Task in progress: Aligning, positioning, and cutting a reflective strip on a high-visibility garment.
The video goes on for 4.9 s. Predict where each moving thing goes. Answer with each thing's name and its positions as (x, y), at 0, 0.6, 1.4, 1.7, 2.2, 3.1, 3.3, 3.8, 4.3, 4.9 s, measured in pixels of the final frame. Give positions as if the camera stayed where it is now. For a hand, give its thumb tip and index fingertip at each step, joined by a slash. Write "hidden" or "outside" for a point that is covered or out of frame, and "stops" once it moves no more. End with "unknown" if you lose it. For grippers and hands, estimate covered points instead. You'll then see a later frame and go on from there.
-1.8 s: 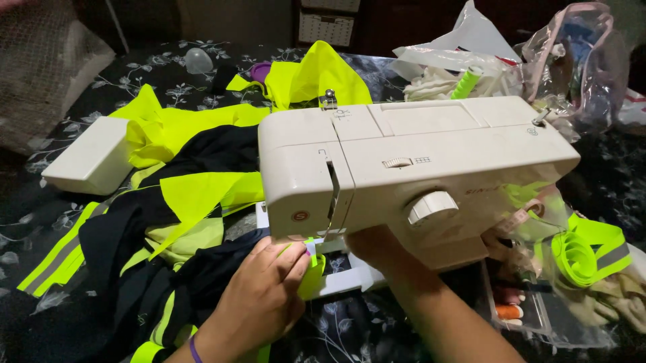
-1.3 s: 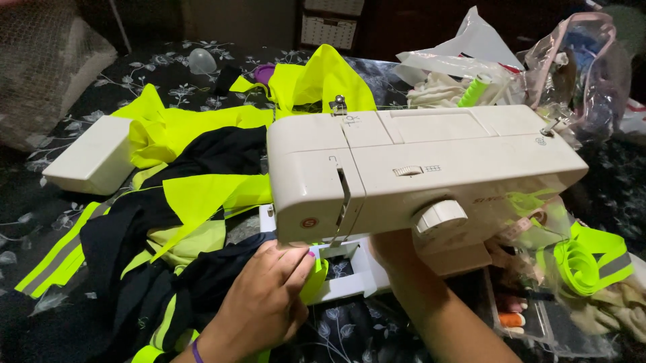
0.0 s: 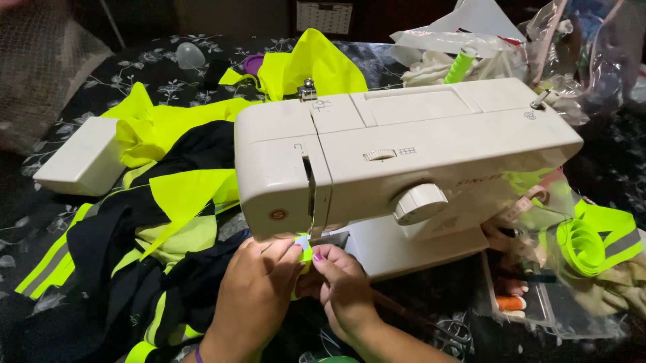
navy and neon yellow high-visibility garment: (192, 276) (198, 279) (196, 280) (193, 281) (194, 280) (190, 279) (183, 279) (216, 277) (194, 288) (189, 291)
neon yellow and silver reflective strip: (303, 252) (307, 252) (306, 251) (305, 250) (306, 248) (296, 262) (278, 280) (267, 281) (304, 249) (307, 254)
left hand: (299, 263)/(301, 247) (301, 260)/(305, 245) (306, 272)/(305, 247) (305, 275)/(305, 246) (304, 276)/(304, 249) (310, 283)/(307, 248) (285, 258)/(287, 246) (187, 161)/(200, 155) (296, 266)/(302, 252) (301, 261)/(303, 256)
right hand: (315, 257)/(306, 261) (314, 265)/(307, 262) (311, 263)/(311, 256) (311, 259)/(313, 253) (316, 246)/(309, 249) (310, 258)/(317, 253) (307, 258)/(317, 255) (306, 259)/(315, 257) (311, 261)/(318, 258) (562, 116)/(551, 102)

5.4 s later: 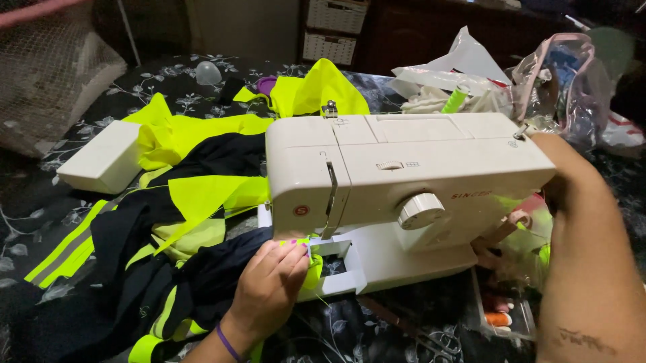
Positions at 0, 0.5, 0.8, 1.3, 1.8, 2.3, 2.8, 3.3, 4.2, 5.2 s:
navy and neon yellow high-visibility garment: (204, 276) (203, 271) (201, 264) (203, 261) (203, 265) (203, 266) (201, 265) (199, 266) (199, 270) (194, 272)
right hand: (528, 119)/(518, 143) (376, 251)/(371, 247) (346, 242)/(343, 261) (310, 247)/(334, 229) (335, 247)/(350, 258) (309, 248)/(332, 229) (351, 242)/(342, 250) (348, 225)/(342, 237) (314, 260)/(305, 271) (307, 265)/(305, 273)

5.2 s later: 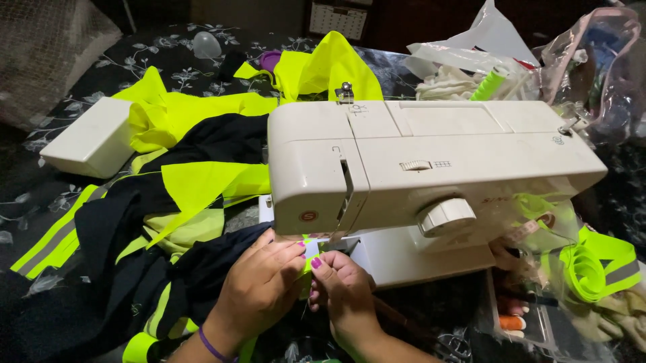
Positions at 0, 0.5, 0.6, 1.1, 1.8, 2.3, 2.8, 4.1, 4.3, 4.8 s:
navy and neon yellow high-visibility garment: (194, 271) (193, 274) (193, 275) (194, 275) (195, 274) (197, 274) (198, 272) (198, 273) (193, 280) (176, 284)
neon yellow and silver reflective strip: (310, 254) (309, 253) (308, 254) (311, 247) (307, 260) (312, 259) (310, 259) (310, 259) (308, 258) (291, 250)
left hand: (304, 273)/(304, 261) (302, 269)/(302, 258) (295, 272)/(303, 258) (308, 266)/(312, 256) (300, 246)/(295, 259) (300, 248)/(301, 249) (301, 241)/(304, 229) (302, 236)/(300, 228) (299, 236)/(300, 221) (285, 254)/(279, 255)
right hand: (316, 263)/(313, 270) (313, 257)/(311, 266) (313, 258)/(312, 267) (315, 250)/(315, 265) (315, 265)/(311, 262) (320, 282)/(318, 279) (461, 264)/(478, 257) (414, 272)/(426, 256) (365, 243)/(366, 239) (363, 227)/(363, 231)

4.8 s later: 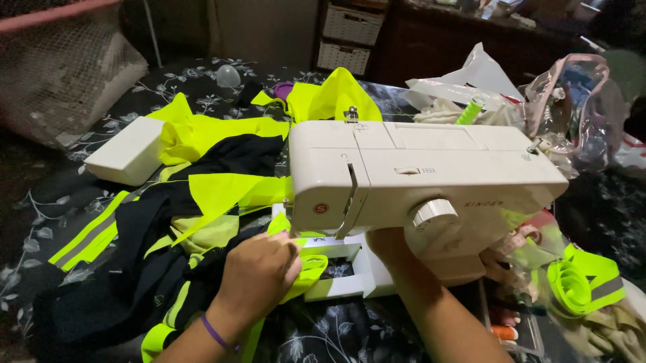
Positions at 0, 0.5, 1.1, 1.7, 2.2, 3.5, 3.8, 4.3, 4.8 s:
navy and neon yellow high-visibility garment: (200, 276) (205, 296) (223, 302) (227, 306) (224, 261) (185, 293) (181, 289) stops
neon yellow and silver reflective strip: (301, 252) (268, 291) (282, 291) (277, 294) (249, 311) (258, 354) (255, 350) stops
metal scissors: (416, 324) (416, 324) (416, 324) (416, 324) (416, 324) (409, 352) outside (295, 353) (293, 351)
left hand: (295, 256)/(290, 256) (276, 230)/(265, 225) (281, 255)/(271, 265) (268, 265)/(259, 278) (237, 302)/(227, 312) (261, 331)/(268, 307) (261, 326)/(264, 302) stops
right hand: (365, 237)/(365, 241) (557, 247)/(547, 231) (537, 194)/(547, 165) (530, 178)/(531, 153) (546, 165)/(539, 164) outside/(428, 347) outside outside/(326, 360) outside/(329, 359)

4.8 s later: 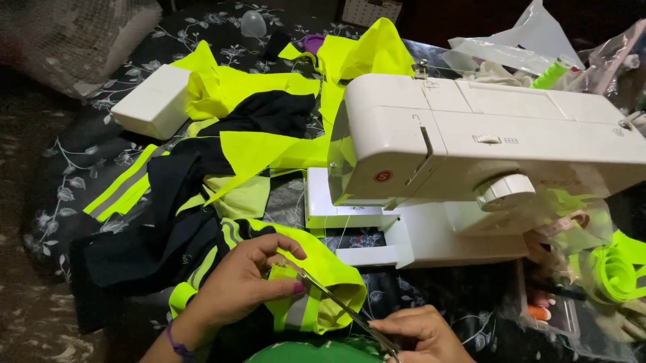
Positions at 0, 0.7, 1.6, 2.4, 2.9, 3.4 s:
neon yellow and silver reflective strip: (299, 306) (300, 314) (290, 321) (297, 322) (298, 320) (292, 338)
metal scissors: (353, 316) (354, 318) (356, 319) (336, 306) (336, 305) (414, 322)
left hand: (302, 287)/(303, 260) (304, 292)/(309, 258) (289, 318)/(285, 248) (299, 314)/(273, 210) (300, 308)/(279, 209) (297, 340)/(288, 243)
right hand: (390, 350)/(369, 321) (387, 358)/(368, 317) (383, 353)/(362, 312) (360, 349)/(343, 297) (360, 348)/(346, 301) (437, 354)/(445, 341)

